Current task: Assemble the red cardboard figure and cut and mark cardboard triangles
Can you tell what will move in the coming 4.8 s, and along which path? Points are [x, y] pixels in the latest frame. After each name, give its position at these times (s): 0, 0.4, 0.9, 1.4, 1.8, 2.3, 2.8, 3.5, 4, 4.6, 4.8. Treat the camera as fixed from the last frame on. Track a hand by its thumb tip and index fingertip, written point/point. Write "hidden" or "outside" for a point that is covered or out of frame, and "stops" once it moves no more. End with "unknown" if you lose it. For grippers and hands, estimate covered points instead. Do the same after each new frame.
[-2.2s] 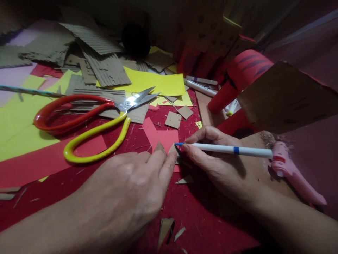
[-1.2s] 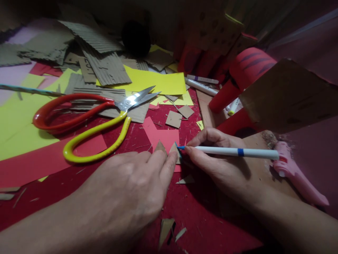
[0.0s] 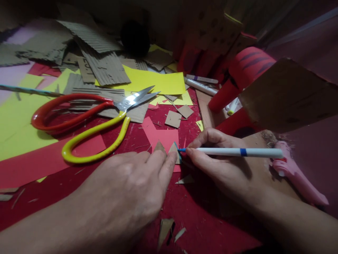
white marker with blue tip: [231, 152] [231, 151] [225, 148] [220, 145] [223, 144] [225, 144] [224, 144] [223, 146] [223, 149] stops
left hand: [152, 180]/[174, 153] [159, 192]/[175, 154] [161, 193]/[174, 155] [153, 179]/[175, 154] [153, 177]/[175, 153] [161, 184]/[179, 155] [165, 191]/[176, 160] [164, 190]/[178, 159] [168, 192]/[176, 158] [165, 191]/[176, 160] [165, 193]/[175, 160]
right hand: [186, 152]/[195, 158] [186, 152]/[195, 157] [181, 145]/[190, 149] [179, 142]/[187, 147] [182, 140]/[188, 146] [184, 141]/[190, 145] [183, 141]/[189, 146] [182, 143]/[189, 149] [180, 146]/[188, 149] [181, 143]/[188, 146] [179, 146]/[185, 149]

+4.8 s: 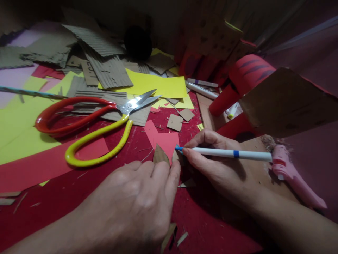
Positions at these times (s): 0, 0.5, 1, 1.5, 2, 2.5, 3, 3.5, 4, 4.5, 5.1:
white marker with blue tip: [224, 153] [224, 150] [225, 155] [226, 151] [226, 152] [226, 153] [226, 156] [226, 156] [226, 157] stops
left hand: [167, 196]/[178, 163] [166, 193]/[179, 163] [163, 191]/[176, 163] [164, 192]/[180, 162] [164, 193]/[180, 163] [180, 194]/[185, 163] [163, 193]/[177, 165] [164, 192]/[177, 165] [164, 193]/[177, 167] [164, 195]/[175, 169] [163, 192]/[177, 165]
right hand: [182, 149]/[187, 152] [185, 146]/[190, 150] [183, 152]/[189, 155] [184, 146]/[191, 151] [183, 148]/[191, 154] [183, 147]/[189, 153] [181, 153]/[188, 156] [182, 154]/[189, 156] [182, 157]/[189, 159] [182, 158]/[188, 161] [185, 157]/[187, 159]

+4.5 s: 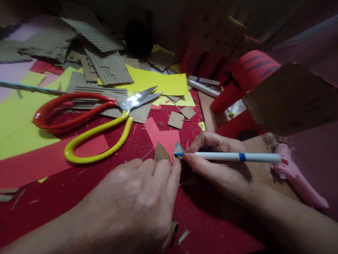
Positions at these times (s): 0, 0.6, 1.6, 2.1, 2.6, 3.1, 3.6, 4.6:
left hand: [164, 193]/[176, 167] [164, 190]/[178, 163] [165, 190]/[179, 162] [164, 192]/[178, 166] [165, 195]/[179, 162] [172, 196]/[184, 164] [170, 195]/[182, 164] [169, 194]/[179, 164]

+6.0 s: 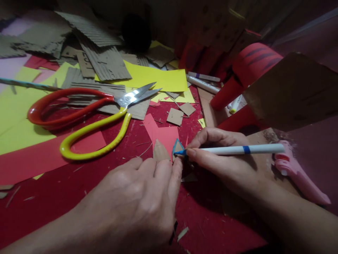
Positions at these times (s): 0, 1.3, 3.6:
white marker with blue tip: [230, 150] [199, 162] [226, 157]
plain cardboard triangle: [161, 151] [163, 157] [162, 161]
left hand: [167, 191]/[179, 162] [148, 154]/[152, 164] [165, 149]/[169, 157]
right hand: [184, 154]/[191, 155] [178, 155]/[178, 142] [184, 161]/[193, 161]

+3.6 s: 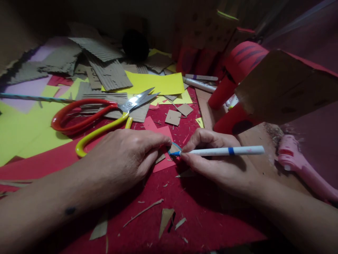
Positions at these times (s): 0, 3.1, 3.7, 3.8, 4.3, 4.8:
right hand: [179, 157]/[188, 157] [185, 164]/[192, 159] [187, 165]/[193, 162] [187, 162]/[192, 159] [187, 162]/[193, 159] [183, 158]/[191, 155]

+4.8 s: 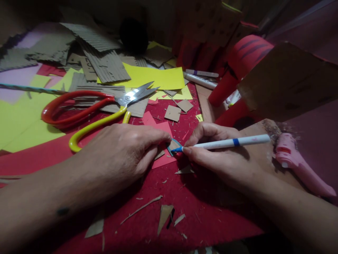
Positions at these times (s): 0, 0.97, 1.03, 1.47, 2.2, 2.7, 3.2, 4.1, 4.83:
white marker with blue tip: [221, 144] [219, 144] [219, 144] [227, 143] [239, 139] [234, 138] [229, 137] [229, 138] [218, 139]
cardboard triangle with blue outline: [174, 147] [174, 147] [174, 147] [174, 148] [174, 144] [172, 141] [173, 142] [171, 143] [169, 140]
plain cardboard triangle: [160, 155] [160, 155] [160, 155] [160, 155] [160, 155] [160, 155] [157, 152] [153, 149] [151, 147]
right hand: [183, 154]/[191, 152] [179, 151]/[188, 150] [180, 152]/[188, 150] [186, 154]/[194, 152] [193, 145]/[205, 145] [191, 140]/[199, 141] [187, 130]/[194, 135] [188, 131]/[193, 138] [180, 133]/[186, 141]

